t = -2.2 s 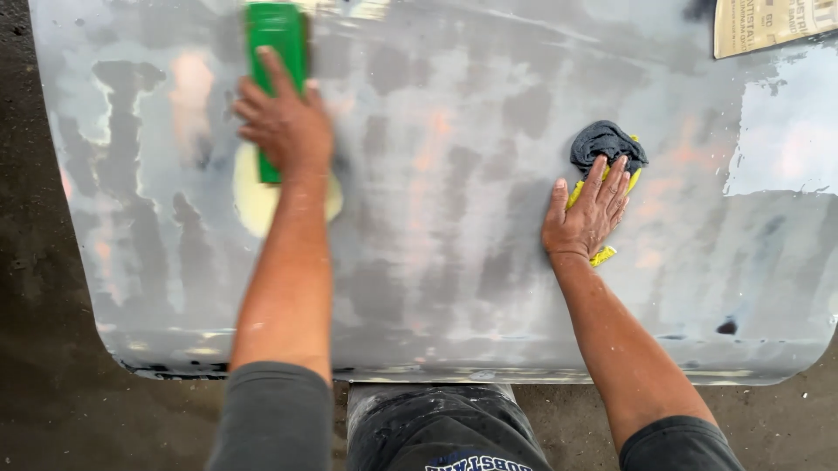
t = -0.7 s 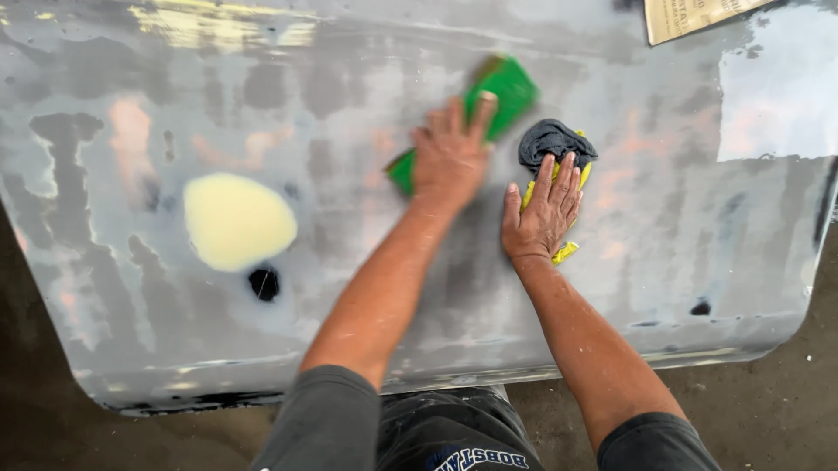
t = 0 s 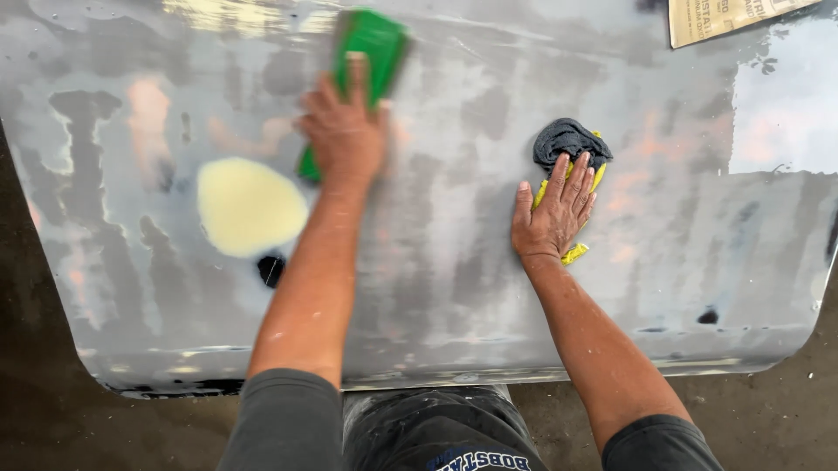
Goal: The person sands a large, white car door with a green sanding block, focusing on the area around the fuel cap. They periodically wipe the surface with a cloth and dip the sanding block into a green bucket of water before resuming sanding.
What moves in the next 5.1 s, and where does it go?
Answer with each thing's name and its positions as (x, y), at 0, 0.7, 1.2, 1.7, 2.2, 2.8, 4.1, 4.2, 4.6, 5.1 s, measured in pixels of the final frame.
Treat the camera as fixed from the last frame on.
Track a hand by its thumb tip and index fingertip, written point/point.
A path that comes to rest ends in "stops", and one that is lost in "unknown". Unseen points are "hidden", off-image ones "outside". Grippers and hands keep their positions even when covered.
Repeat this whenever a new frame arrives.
green sanding block: (351, 98) (185, 190) (166, 280) (327, 246) (185, 186) (127, 175) (288, 340) (264, 347) (415, 349) (375, 359)
gray and yellow cloth: (570, 174) (556, 130) (240, 186) (531, 241) (526, 241) (526, 241) (630, 271) (648, 280) (640, 284) (422, 303)
left hand: (385, 107)/(353, 55) (221, 185)/(161, 159) (199, 267)/(136, 256) (338, 259)/(337, 223) (221, 186)/(162, 154) (166, 169)/(104, 144) (315, 335)/(275, 315) (298, 329)/(250, 321) (440, 362)/(434, 325) (406, 363)/(373, 347)
right hand: (524, 185)/(567, 155) (513, 145)/(559, 112) (229, 236)/(204, 187) (492, 238)/(529, 213) (483, 238)/(534, 219) (482, 238)/(533, 219) (589, 277)/(621, 246) (608, 276)/(646, 255) (607, 294)/(651, 264) (407, 324)/(397, 291)

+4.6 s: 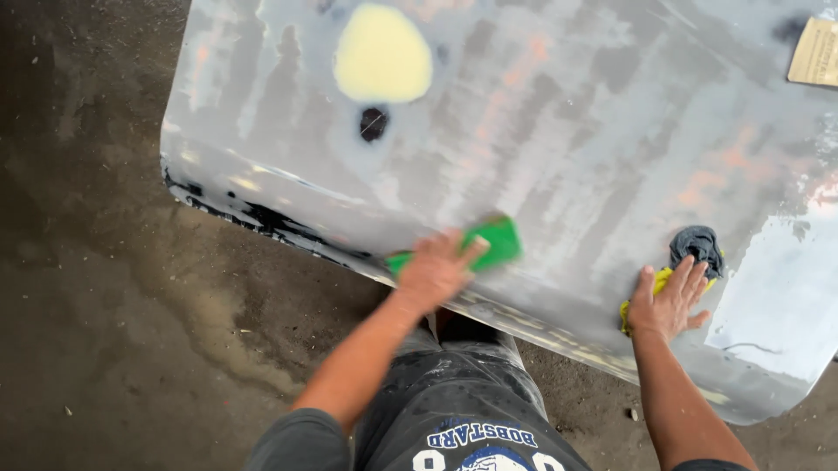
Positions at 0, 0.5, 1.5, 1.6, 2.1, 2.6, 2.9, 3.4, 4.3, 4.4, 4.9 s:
green sanding block: (454, 254) (413, 250) (214, 172) (174, 160) (169, 162) (385, 226) (301, 166) (428, 194) (515, 212) (522, 231) (553, 212)
gray and yellow cloth: (681, 271) (487, 206) (475, 228) (390, 197) (364, 215) (521, 238) (519, 237) (589, 259) (590, 256) (592, 261) (589, 266)
left hand: (472, 275)/(482, 238) (436, 268)/(421, 234) (244, 179)/(199, 147) (212, 167)/(162, 136) (205, 169)/(156, 138) (397, 251)/(406, 213) (336, 178)/(313, 138) (442, 214)/(446, 173) (525, 235)/(538, 195) (525, 254)/(548, 219) (551, 244)/(582, 211)
right hand: (648, 269)/(696, 258) (464, 221)/(469, 187) (443, 239)/(475, 213) (358, 221)/(381, 185) (349, 245)/(358, 214) (487, 240)/(534, 227) (482, 243)/(524, 223) (563, 252)/(603, 237) (563, 258)/(597, 240) (562, 259)/(601, 245) (559, 260)/(600, 249)

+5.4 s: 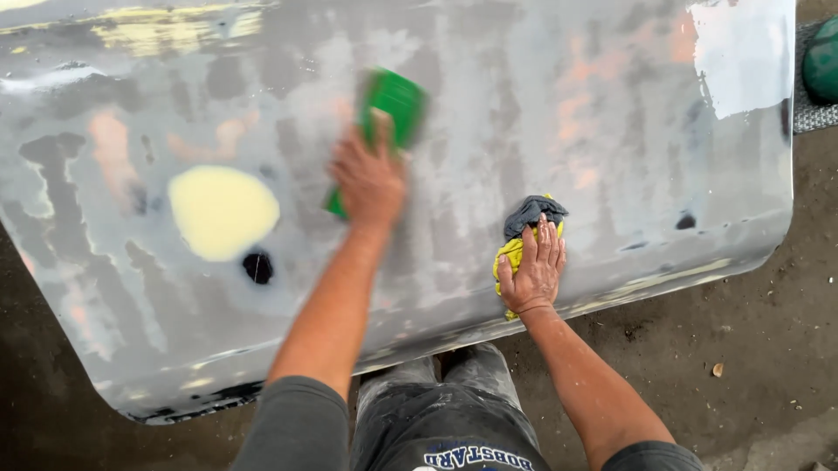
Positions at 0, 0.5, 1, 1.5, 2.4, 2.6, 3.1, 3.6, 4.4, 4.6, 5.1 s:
green sanding block: (376, 145) (363, 271) (501, 291) (464, 274) (566, 164) (579, 185) (652, 181) (648, 161) (720, 134) (587, 169) (532, 261)
gray and yellow cloth: (532, 243) (581, 225) (594, 240) (688, 257) (689, 168) (700, 168) (720, 162) (765, 137) (763, 140) (769, 140) (598, 202)
left hand: (402, 155)/(376, 113) (387, 283)/(373, 248) (521, 299)/(509, 267) (483, 269)/(464, 242) (582, 180)/(581, 138) (595, 208)/(605, 165) (663, 187)/(653, 150) (665, 164)/(653, 131) (742, 147)/(737, 107) (606, 173)/(589, 141) (549, 249)/(518, 241)
right hand: (502, 257)/(528, 224) (559, 209)/(596, 184) (581, 256)/(584, 228) (672, 267)/(694, 236) (663, 164)/(688, 126) (676, 163)/(690, 125) (698, 164)/(708, 125) (742, 138)/(766, 99) (750, 136)/(770, 104) (749, 135)/(772, 101) (583, 224)/(577, 181)

